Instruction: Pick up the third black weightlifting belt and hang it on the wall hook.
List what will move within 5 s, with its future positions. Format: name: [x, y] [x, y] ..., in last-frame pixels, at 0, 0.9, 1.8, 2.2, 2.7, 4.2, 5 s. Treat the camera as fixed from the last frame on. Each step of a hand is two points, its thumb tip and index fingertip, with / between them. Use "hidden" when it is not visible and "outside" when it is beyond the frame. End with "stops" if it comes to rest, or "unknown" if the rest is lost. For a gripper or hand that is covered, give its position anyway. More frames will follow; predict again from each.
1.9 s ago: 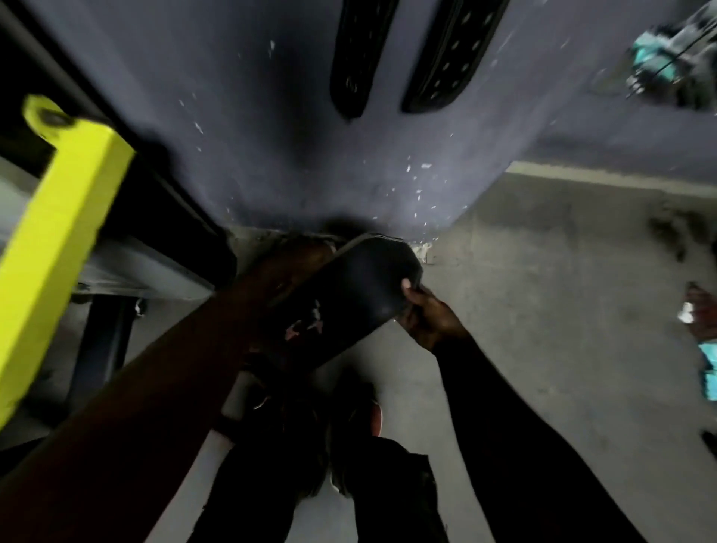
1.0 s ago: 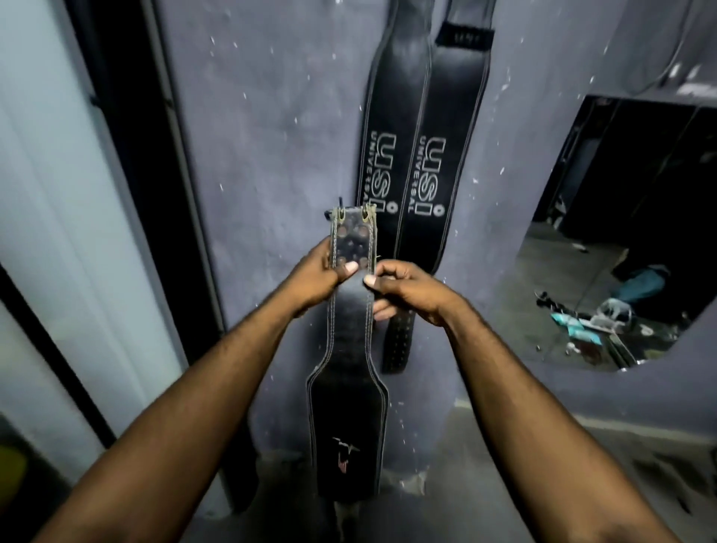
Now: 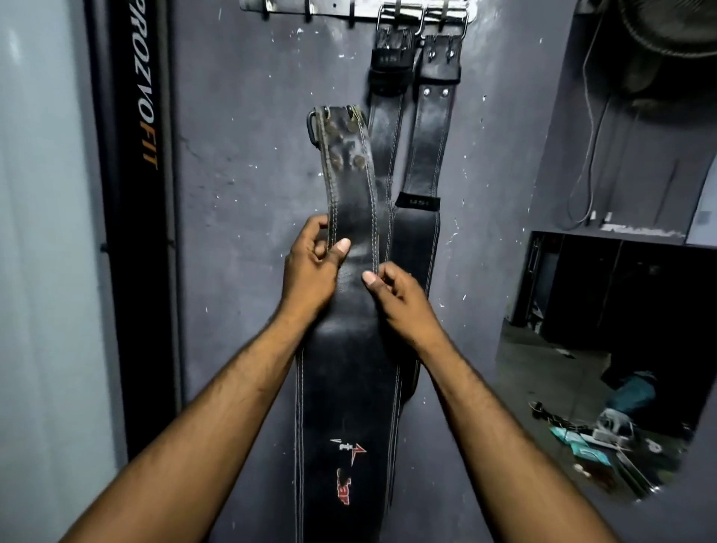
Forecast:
black leather belt with red logo: [347, 437] [354, 418] [353, 411] [338, 411] [345, 407] [353, 384] [301, 484]
left hand: [348, 241]/[343, 223] [324, 222]/[317, 208] [307, 215]/[299, 203] [334, 218]/[331, 200] [364, 296]/[370, 266] [336, 391]/[336, 363] [337, 223]/[329, 212]
right hand: [363, 276]/[380, 291] [366, 331]/[373, 316] [368, 384]/[370, 359] [357, 346]/[361, 334] [395, 209]/[398, 208] [400, 190]/[406, 196] [353, 240]/[363, 225]

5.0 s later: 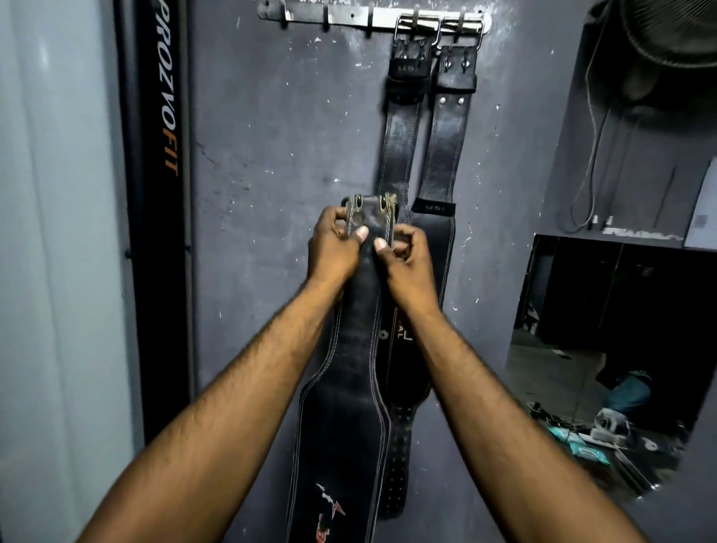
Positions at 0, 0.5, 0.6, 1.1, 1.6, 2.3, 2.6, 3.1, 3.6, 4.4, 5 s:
black leather belt with red logo: [336, 487] [305, 457] [307, 435] [344, 313] [342, 278] [336, 273] [335, 276] [337, 282] [341, 285] [341, 288] [330, 345]
left hand: [364, 230]/[356, 219] [355, 237]/[337, 205] [358, 221]/[335, 192] [360, 94]/[344, 45] [366, 51]/[357, 15] [345, 177]/[344, 151] [331, 220]/[332, 198] [332, 239]/[328, 226] [331, 287]/[328, 268] [319, 360]/[299, 352] outside
right hand: [379, 246]/[388, 231] [364, 243]/[388, 207] [362, 228]/[387, 189] [375, 101]/[394, 52] [373, 44]/[387, 14] [351, 179]/[360, 160] [356, 228]/[364, 216] [353, 258]/[373, 239] [350, 291]/[373, 266] [351, 383]/[370, 371] outside

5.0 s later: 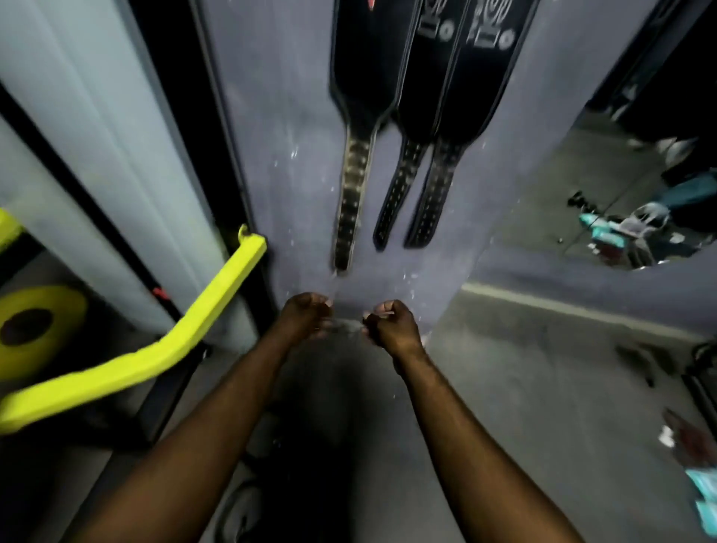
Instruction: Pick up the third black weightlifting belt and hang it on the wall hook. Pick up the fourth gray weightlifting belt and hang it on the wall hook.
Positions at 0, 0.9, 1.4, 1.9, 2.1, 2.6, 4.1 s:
gray canvas weightlifting belt: [244, 509] [244, 509] [215, 478] outside outside [264, 452] [386, 255]
left hand: [331, 306]/[330, 310] [249, 489]/[250, 485] [256, 465]/[249, 453] [246, 467]/[241, 449] [203, 417]/[196, 447] [208, 258]/[225, 213] unknown
right hand: [364, 316]/[374, 315] [274, 487]/[276, 481] [267, 449]/[273, 437] [220, 405]/[237, 414] [203, 336]/[214, 361] [272, 262]/[277, 231] [394, 103]/[410, 38]

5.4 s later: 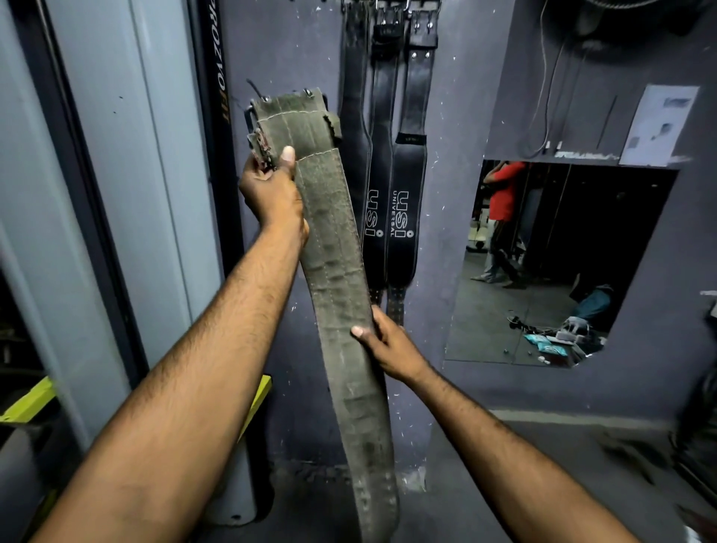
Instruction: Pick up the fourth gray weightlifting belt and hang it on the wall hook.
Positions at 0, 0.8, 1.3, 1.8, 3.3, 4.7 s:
gray canvas weightlifting belt: [348, 330] [338, 322] [344, 332] [352, 326] [363, 316] [378, 299]
left hand: [296, 156]/[283, 149] [332, 153]/[327, 140] [340, 224]/[332, 232] [353, 273]/[346, 249] [347, 379]/[348, 368] [362, 183]/[342, 157]
right hand: [351, 324]/[351, 308] [342, 180]/[348, 176] [355, 164]/[358, 162] [375, 148]/[380, 145] [388, 128]/[396, 127] [374, 197]/[391, 156]

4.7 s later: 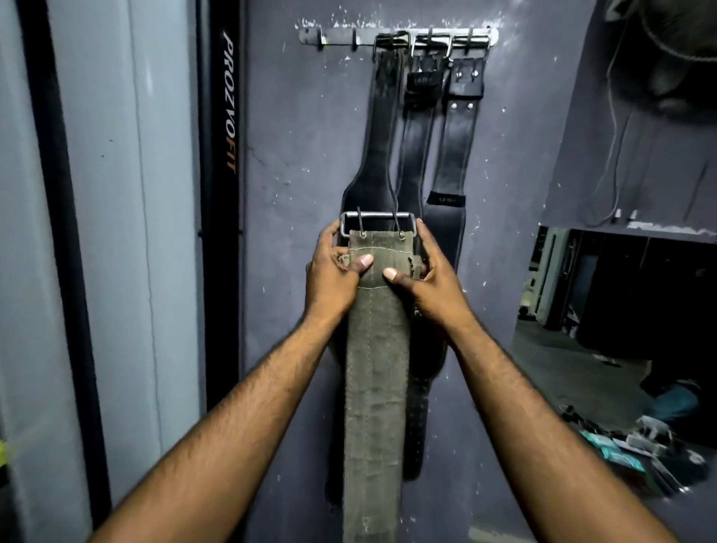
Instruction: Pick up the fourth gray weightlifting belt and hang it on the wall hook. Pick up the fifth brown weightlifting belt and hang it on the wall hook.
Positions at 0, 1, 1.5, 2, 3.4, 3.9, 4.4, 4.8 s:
gray canvas weightlifting belt: [375, 431] [344, 218] [331, 213] [307, 209] hidden hidden hidden [326, 198]
left hand: [368, 254]/[344, 219] [343, 54]/[340, 40] [345, 109]/[334, 82] [335, 204]/[324, 180] unknown
right hand: [384, 275]/[413, 221] [358, 68]/[374, 32] [352, 120]/[367, 77] [356, 206]/[355, 185] outside outside outside outside

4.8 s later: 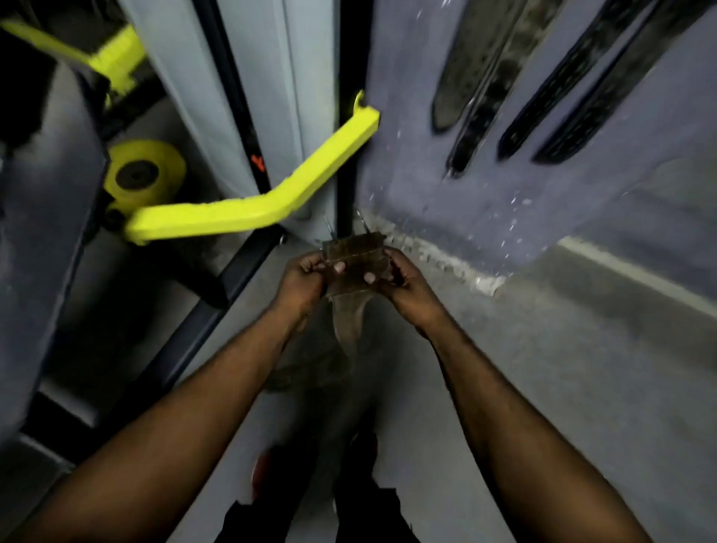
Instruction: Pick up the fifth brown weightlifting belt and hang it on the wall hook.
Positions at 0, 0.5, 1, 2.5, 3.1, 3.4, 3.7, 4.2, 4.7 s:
brown canvas weightlifting belt: [350, 319] [490, 168] outside outside outside outside outside outside outside
left hand: [342, 270]/[345, 260] outside unknown
right hand: [369, 274]/[371, 254] outside unknown

